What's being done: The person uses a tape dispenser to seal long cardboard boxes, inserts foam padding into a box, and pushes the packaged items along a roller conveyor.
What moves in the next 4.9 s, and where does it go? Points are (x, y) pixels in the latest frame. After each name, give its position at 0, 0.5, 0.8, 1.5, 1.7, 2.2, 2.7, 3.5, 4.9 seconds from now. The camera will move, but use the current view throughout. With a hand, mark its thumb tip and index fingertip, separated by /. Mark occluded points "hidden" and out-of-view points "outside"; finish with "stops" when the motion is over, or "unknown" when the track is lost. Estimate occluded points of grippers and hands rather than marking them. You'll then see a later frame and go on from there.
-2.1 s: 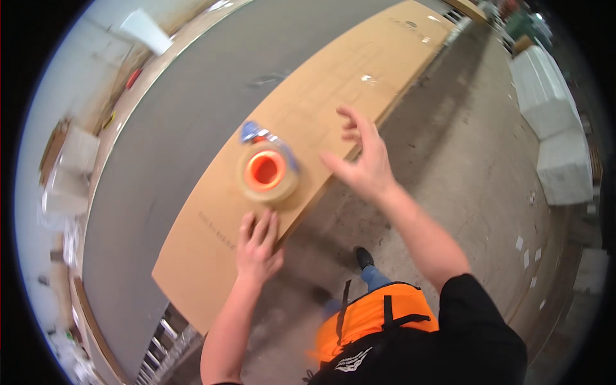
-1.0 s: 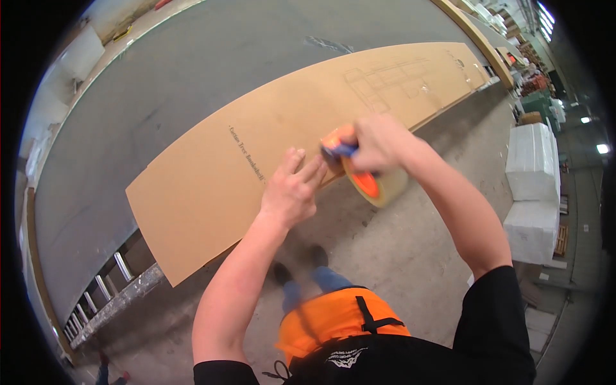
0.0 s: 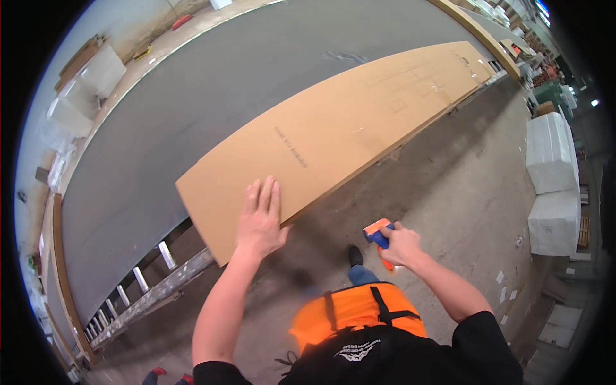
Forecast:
blue and orange tape dispenser: (384, 241) (288, 210) (310, 239) (386, 228) (400, 215) (366, 195) (344, 193) (326, 199) (436, 113)
left hand: (291, 220)/(286, 180) (279, 226)/(236, 190) (280, 231)/(270, 188) (332, 218)/(325, 204) (359, 213)/(360, 204) (246, 251)/(228, 262) (222, 260)/(208, 271) (210, 274)/(190, 279) (352, 156)/(336, 143)
right hand: (380, 246)/(379, 227) (280, 199)/(285, 189) (317, 258)/(319, 242) (403, 237)/(388, 226) (418, 219)/(404, 214) (402, 198)/(373, 202) (379, 197)/(344, 197) (363, 206)/(333, 201) (433, 136)/(429, 131)

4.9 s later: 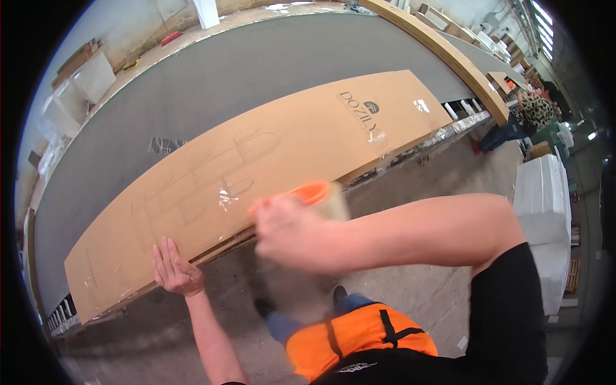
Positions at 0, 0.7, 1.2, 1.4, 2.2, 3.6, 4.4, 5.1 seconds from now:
blue and orange tape dispenser: (310, 202) (345, 198) (419, 144) (422, 141) (447, 129) (488, 202) (422, 182) (404, 205)
left hand: (176, 257)/(168, 238) (276, 200)/(258, 184) (262, 209)/(244, 193) (293, 195)/(275, 179) (375, 173)/(348, 144) (304, 199)/(287, 167) (338, 169)/(342, 144) (210, 266)/(188, 229)
right hand: (291, 242)/(288, 232) (328, 217)/(330, 207) (420, 166)/(410, 160) (430, 163)/(416, 156) (449, 150)/(442, 145) (486, 215)/(476, 211) (429, 191)/(423, 175) (427, 201)/(412, 181)

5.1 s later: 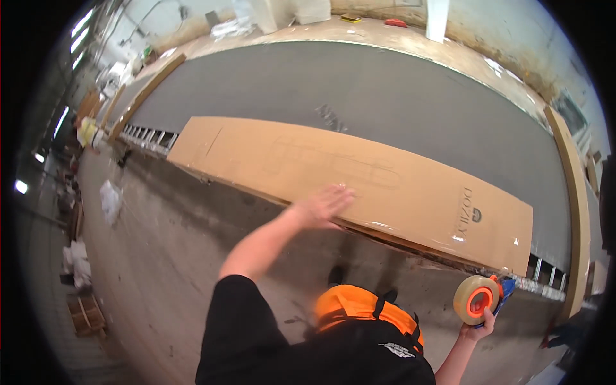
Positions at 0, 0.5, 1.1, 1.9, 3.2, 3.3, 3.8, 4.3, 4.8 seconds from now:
blue and orange tape dispenser: (481, 298) (348, 226) (327, 177) (345, 167) (264, 122) stops
long DOZILY cardboard box: (351, 183) (351, 183) (328, 167) (341, 182) (320, 123) (327, 115) (352, 119) (311, 123) (308, 118)
left hand: (340, 229)/(352, 198) (221, 176)/(212, 180) (235, 165)/(220, 177) (274, 173)/(248, 189) (268, 128)/(253, 129) (271, 120)/(257, 121) (275, 239)/(262, 221) (273, 285)/(269, 264) (271, 315)/(273, 294)
right hand: (488, 312)/(491, 292) (454, 256)/(452, 238) (398, 195)/(403, 181) (379, 191)/(389, 172) (445, 186)/(457, 205) (446, 204)/(457, 222) (429, 224)/(437, 230) (339, 270)/(368, 253) (294, 314)/(290, 270)

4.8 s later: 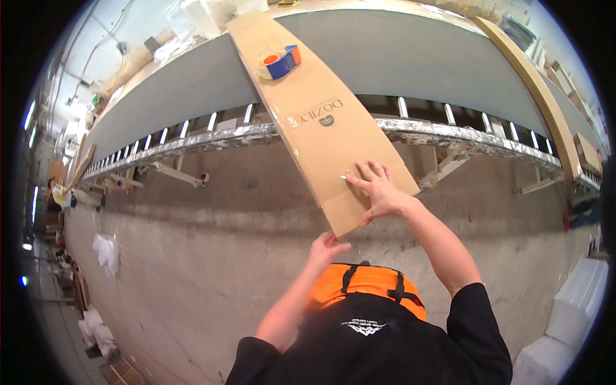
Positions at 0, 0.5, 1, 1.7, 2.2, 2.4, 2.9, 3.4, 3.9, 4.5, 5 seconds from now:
blue and orange tape dispenser: (279, 64) (279, 64) (279, 64) (279, 64) (279, 64) (279, 64) (265, 73) (344, 130) (360, 188) (346, 216) (346, 233)
long DOZILY cardboard box: (294, 82) (284, 83) (282, 79) (265, 76) (259, 78) (256, 86) (256, 88) (257, 85) (257, 87) (269, 82) (251, 87)
left hand: (340, 245)/(331, 226) (313, 225)/(319, 230) (320, 217)/(304, 186) (341, 201)/(334, 167) (355, 181)/(348, 159) (357, 174)/(352, 154) (358, 178)/(353, 157) (347, 182)/(336, 147) (334, 182)/(337, 139) (336, 175)/(325, 136) (283, 204)/(271, 165)
right hand: (368, 224)/(349, 177) (365, 225)/(344, 178) (339, 188)/(331, 174) (365, 167)/(364, 169) (280, 134)/(280, 122) (269, 93)/(289, 96) (273, 66)/(280, 63) (362, 135)/(354, 104) (368, 198)/(362, 180) (341, 237)/(347, 224) (350, 243)/(355, 225)

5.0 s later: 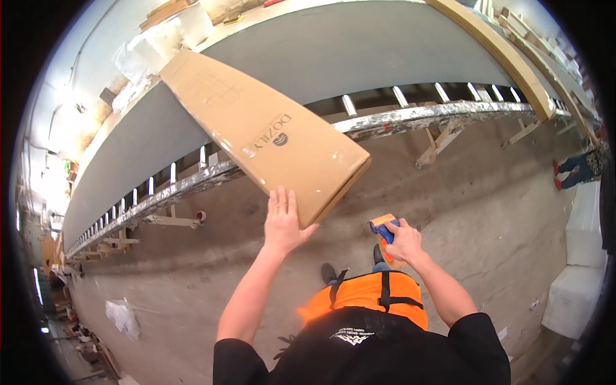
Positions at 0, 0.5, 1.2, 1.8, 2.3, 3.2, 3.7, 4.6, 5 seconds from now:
blue and orange tape dispenser: (387, 236) (331, 219) (323, 221) (343, 255) (315, 262) (316, 234) (317, 244) (289, 250) (293, 251)
long DOZILY cardboard box: (245, 111) (226, 125) (219, 129) (208, 134) (208, 134) (208, 134) (208, 134) (193, 137) (199, 134)
left hand: (312, 227)/(289, 190) (311, 226)/(274, 188) (304, 226)/(269, 190) (293, 231)/(275, 212) (281, 235)/(292, 245) (302, 220)/(305, 220) (261, 207)/(260, 208) (264, 233)/(254, 214) (267, 232)/(248, 211)
right hand: (389, 244)/(387, 225) (329, 226)/(326, 217) (326, 231)/(324, 221) (360, 266)/(338, 221) (336, 280)/(312, 242) (336, 246)/(307, 227) (334, 265)/(311, 241) (299, 268)/(286, 244) (303, 263)/(295, 248)

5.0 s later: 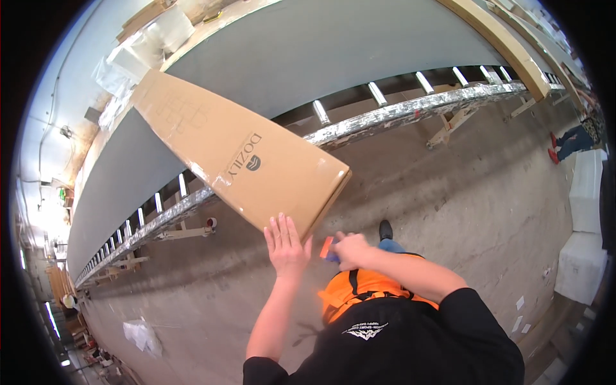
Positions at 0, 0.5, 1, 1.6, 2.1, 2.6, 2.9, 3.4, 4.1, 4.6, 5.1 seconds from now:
blue and orange tape dispenser: (333, 251) (362, 158) (331, 248) (282, 280) (245, 296) (254, 274) (288, 254) (313, 253) (350, 251) (285, 217) (258, 274)
long DOZILY cardboard box: (219, 137) (230, 130) (240, 126) (213, 158) (198, 166) (200, 161) (193, 171) (198, 162) (168, 143) (161, 168) (158, 175)
left hand: (309, 237)/(287, 218) (321, 214)/(296, 186) (352, 205)/(356, 189) (330, 194)/(330, 190) (290, 234)/(291, 226) (263, 239)/(288, 225) (259, 260)/(278, 219) (262, 246)/(281, 231) (292, 211)/(285, 199) (274, 239)/(250, 213) (272, 239)/(263, 235)
right hand: (346, 263)/(335, 248) (377, 160)/(351, 148) (340, 251)/(328, 229) (290, 286)/(298, 258) (246, 305)/(258, 282) (255, 281)/(259, 261) (295, 264)/(300, 240) (232, 267)/(225, 251) (349, 264)/(355, 239) (299, 216)/(277, 205) (274, 286)/(264, 279)

